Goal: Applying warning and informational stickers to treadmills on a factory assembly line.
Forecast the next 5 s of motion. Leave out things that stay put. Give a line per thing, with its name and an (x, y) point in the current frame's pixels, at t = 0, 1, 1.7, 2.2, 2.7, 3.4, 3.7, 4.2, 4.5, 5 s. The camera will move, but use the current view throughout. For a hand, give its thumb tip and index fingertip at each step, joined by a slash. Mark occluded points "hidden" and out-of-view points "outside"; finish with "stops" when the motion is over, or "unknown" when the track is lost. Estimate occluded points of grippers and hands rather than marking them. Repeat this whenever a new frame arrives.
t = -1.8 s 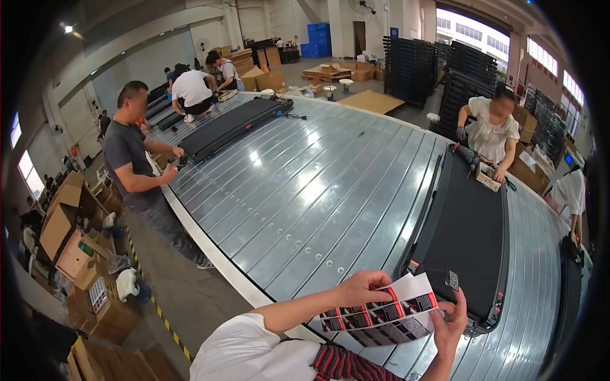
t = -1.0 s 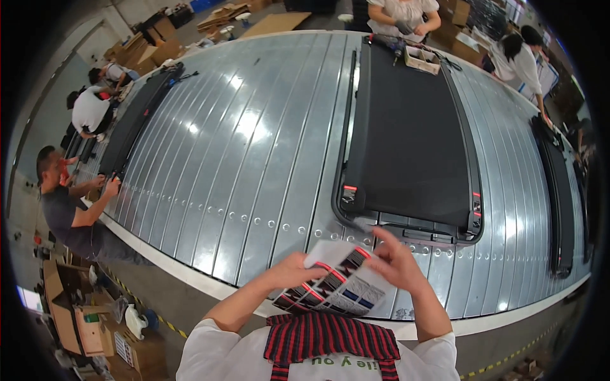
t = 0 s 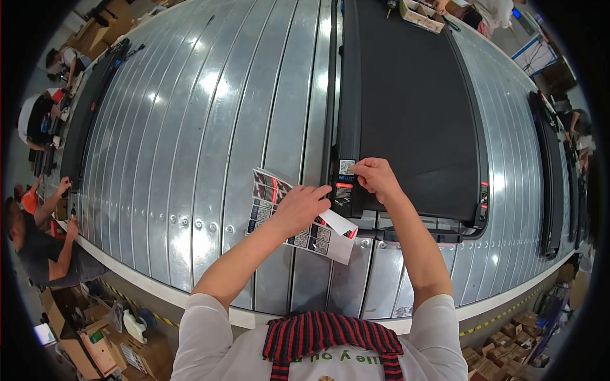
white sheets of printed stickers: (303, 221) (305, 219) (305, 216) (297, 251) (282, 352) (216, 376) (193, 378) (175, 372) (162, 355) (140, 320)
left hand: (318, 210)/(324, 207) (320, 206)/(323, 203) (325, 203)/(328, 201) (290, 253)/(297, 249) (289, 358)/(289, 350) (219, 379)/(219, 373) (191, 380)/(190, 375) (174, 378)/(172, 373) (153, 366)/(153, 360) (131, 323)/(130, 317)
right hand: (353, 168)/(355, 172) (351, 168)/(351, 173) (348, 170)/(352, 170) (341, 195)/(343, 181) (333, 171)/(343, 151) (252, 274)/(252, 261) (217, 287)/(221, 277) (132, 350)/(130, 345) outside unknown

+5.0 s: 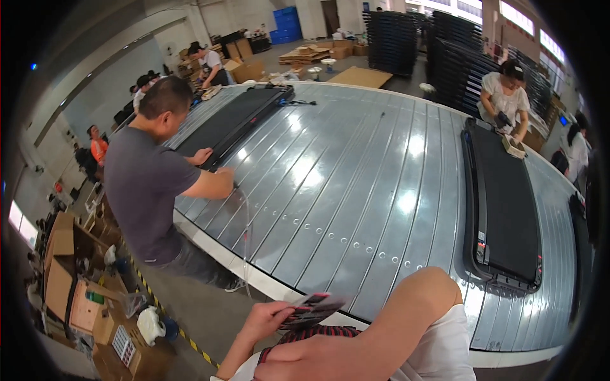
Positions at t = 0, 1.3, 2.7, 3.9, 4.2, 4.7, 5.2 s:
white sheets of printed stickers: (311, 311) (288, 234) (311, 226) (283, 230) (274, 226) (274, 202) (275, 209)
red and black warning sticker: hidden (276, 197) hidden hidden (276, 201) (274, 183) (276, 188)
left hand: (291, 311)/(292, 305) (262, 214)/(270, 209) (281, 217)/(294, 220) (265, 229)/(274, 230) (259, 215)/(274, 221) (255, 185)/(270, 190) (262, 193)/(275, 199)
right hand: outside (312, 246)/(313, 242) (286, 240)/(286, 233) (254, 251)/(257, 238) (276, 228)/(280, 225) (283, 206)/(287, 208) (269, 208)/(277, 194)

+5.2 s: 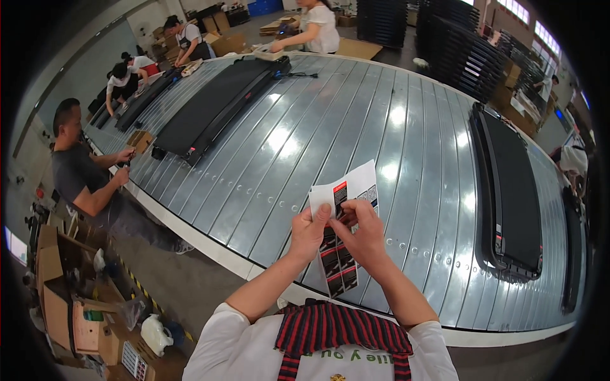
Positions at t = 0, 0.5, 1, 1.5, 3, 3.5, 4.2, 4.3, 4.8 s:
white sheets of printed stickers: (342, 224) (298, 201) (278, 220) (275, 227) (272, 226) (281, 226) (281, 228) (278, 234) (271, 231)
red and black warning sticker: (340, 197) (285, 191) hidden hidden hidden (300, 227) (260, 216) (263, 222) (261, 235)
left hand: (325, 205)/(334, 208) (262, 193)/(280, 197) (274, 210)/(289, 215) (276, 216)/(284, 225) (271, 217)/(280, 212) (275, 214)/(282, 208) (283, 208)/(287, 203) (284, 216)/(288, 209) (274, 211)/(273, 214)
right hand: (334, 222)/(345, 206) (281, 239)/(282, 228) (286, 222)/(293, 214) (290, 226)/(290, 219) (290, 226)/(288, 220) (302, 218)/(300, 218) (279, 229)/(276, 220) (282, 225)/(279, 217) (273, 242)/(269, 232)

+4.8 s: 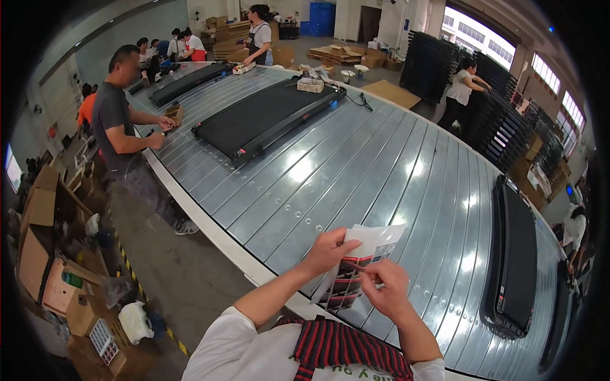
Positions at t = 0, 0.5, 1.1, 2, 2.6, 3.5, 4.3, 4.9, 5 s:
white sheets of printed stickers: (357, 264) (314, 259) (293, 277) (179, 230) (191, 207) (211, 165) (222, 158) stops
red and black warning sticker: (355, 267) (328, 235) (301, 243) (224, 195) (193, 173) (249, 158) (253, 152) stops
left hand: (359, 245)/(352, 247) (312, 264)/(313, 256) (288, 275)/(293, 269) (187, 236)/(194, 231) (187, 208)/(195, 204) (214, 167)/(216, 167) (231, 157)/(232, 157) stops
right hand: (364, 275)/(366, 266) (328, 263)/(332, 239) (311, 274)/(308, 253) (188, 234)/(183, 216) (193, 185)/(194, 176) (251, 160)/(250, 163) (256, 154)/(256, 156) stops

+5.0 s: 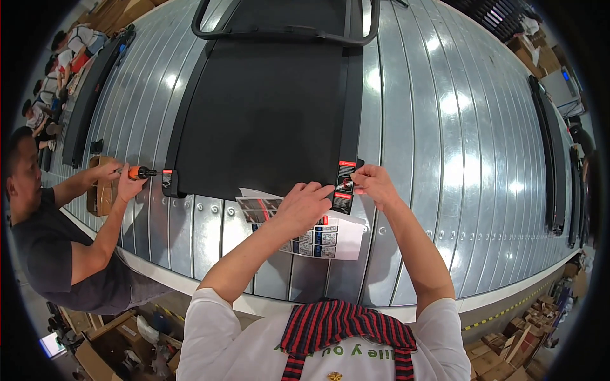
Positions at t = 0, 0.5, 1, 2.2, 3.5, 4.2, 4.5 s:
white sheets of printed stickers: (303, 228) (307, 229) (307, 228) (319, 294) (151, 336) (136, 275) (123, 255)
QR code sticker: hidden hidden hidden (365, 263) hidden (139, 267) (104, 258)
left hand: (321, 211)/(321, 209) (327, 211)/(326, 210) (327, 214)/(327, 209) (284, 307)/(282, 283) (150, 335)/(151, 323) (121, 269)/(131, 258) (126, 251)/(127, 237)
right hand: (353, 174)/(353, 178) (354, 175)/(354, 178) (349, 176)/(360, 175) (368, 266)/(364, 255) (158, 341)/(149, 337) (143, 272)/(146, 272) (111, 266)/(106, 260)

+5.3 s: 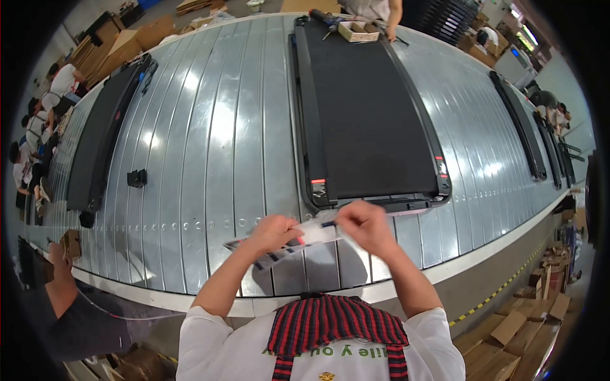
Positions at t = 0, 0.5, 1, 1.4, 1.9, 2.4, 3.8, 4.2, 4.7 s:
white sheets of printed stickers: (284, 242) (282, 221) (286, 216) (286, 215) (287, 212) (288, 212) (300, 271) (307, 296) (323, 293)
QR code sticker: (324, 225) (322, 170) (317, 170) (317, 170) (316, 168) (317, 168) (319, 173) stops
left hand: (301, 234)/(300, 233) (304, 214)/(302, 214) (303, 206)/(303, 204) (304, 206)/(304, 204) (305, 203)/(304, 203) (309, 200)/(304, 201) (308, 289)/(309, 282) (312, 307)/(313, 302) (327, 309)/(330, 304)
right hand: (340, 220)/(341, 219) (328, 172)/(331, 176) (323, 171)/(325, 174) stops

